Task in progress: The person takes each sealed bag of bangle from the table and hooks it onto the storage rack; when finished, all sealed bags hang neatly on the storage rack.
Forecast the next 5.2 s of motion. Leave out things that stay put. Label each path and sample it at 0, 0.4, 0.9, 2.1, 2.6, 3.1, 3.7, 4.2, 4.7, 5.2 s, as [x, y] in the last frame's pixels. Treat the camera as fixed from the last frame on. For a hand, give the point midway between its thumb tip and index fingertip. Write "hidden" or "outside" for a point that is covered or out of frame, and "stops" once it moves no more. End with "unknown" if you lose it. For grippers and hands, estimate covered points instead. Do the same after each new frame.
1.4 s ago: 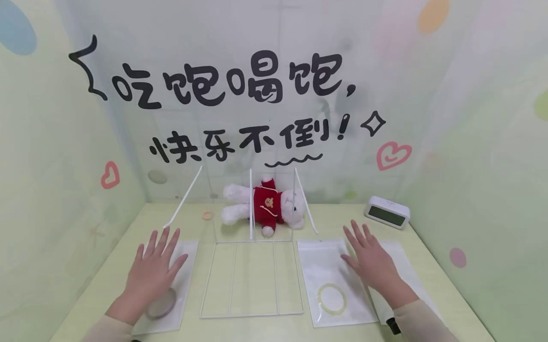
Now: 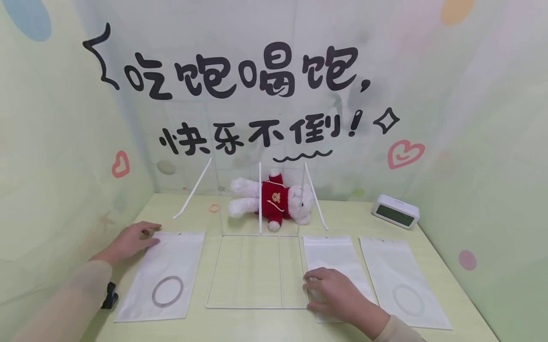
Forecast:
sealed bag with brown bangle: [165, 275] [167, 275] [166, 274] [169, 268] [170, 268] [172, 263] [165, 258] [168, 246] [176, 237] [191, 217]
left hand: [159, 235] [156, 237] [154, 235] [142, 224] [138, 222] [132, 225] [119, 214] [124, 207] [137, 197] [156, 181]

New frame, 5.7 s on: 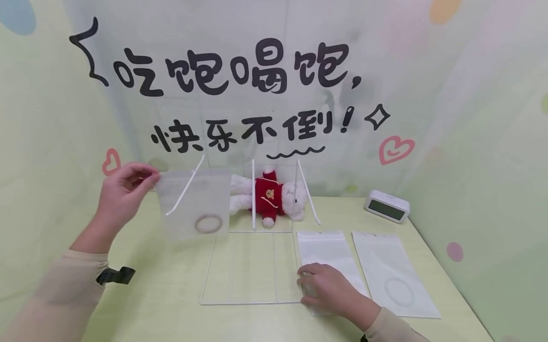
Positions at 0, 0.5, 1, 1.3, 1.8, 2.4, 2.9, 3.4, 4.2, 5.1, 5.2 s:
left hand: [155, 175] [154, 204] [191, 259] [205, 276] [205, 293] stops
right hand: [302, 294] [302, 294] [302, 294] [302, 294] [302, 293] [311, 279] [334, 249] [340, 235] stops

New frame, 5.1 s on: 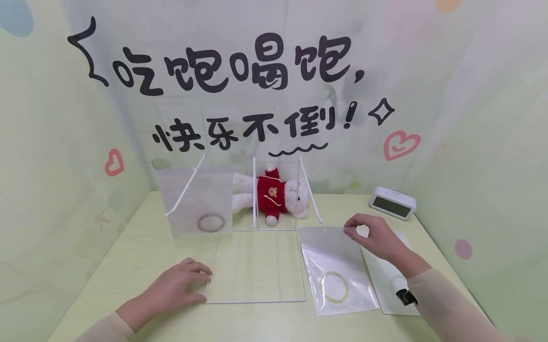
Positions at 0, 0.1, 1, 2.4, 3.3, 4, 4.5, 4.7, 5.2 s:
sealed bag with yellow bangle: [333, 269] [333, 269] [330, 269] [309, 260] [280, 251] [280, 233] [269, 214] [267, 212] [261, 212]
right hand: [348, 233] [347, 233] [344, 231] [325, 223] [285, 217] [281, 195] [278, 180] [279, 177] [304, 170]

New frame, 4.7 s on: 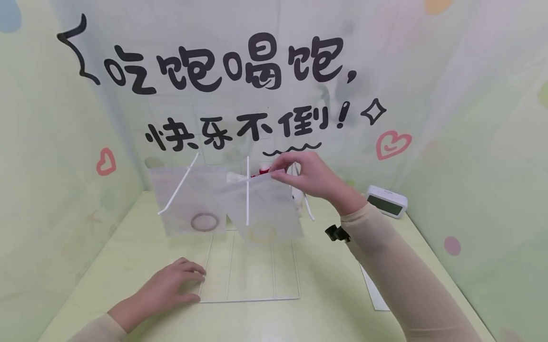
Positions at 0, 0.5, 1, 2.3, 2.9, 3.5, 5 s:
sealed bag with pale white bangle: [375, 294] [375, 294] [375, 294] [375, 294] [375, 294] [391, 270] [384, 270]
right hand: [272, 176] [297, 169] [342, 193] [393, 233] [393, 235] [394, 237] [398, 232]

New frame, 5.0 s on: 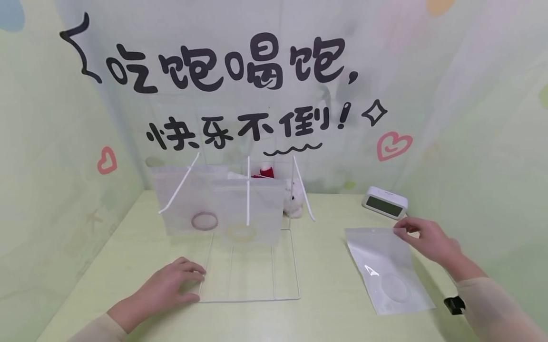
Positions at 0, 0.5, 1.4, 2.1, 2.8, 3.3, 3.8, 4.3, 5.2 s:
sealed bag with pale white bangle: [387, 269] [383, 268] [370, 266] [346, 256] [328, 253] [323, 243] [322, 237] [312, 219] [303, 206]
right hand: [398, 233] [397, 230] [390, 229] [371, 227] [349, 220] [350, 213] [342, 207] [336, 189] [329, 177]

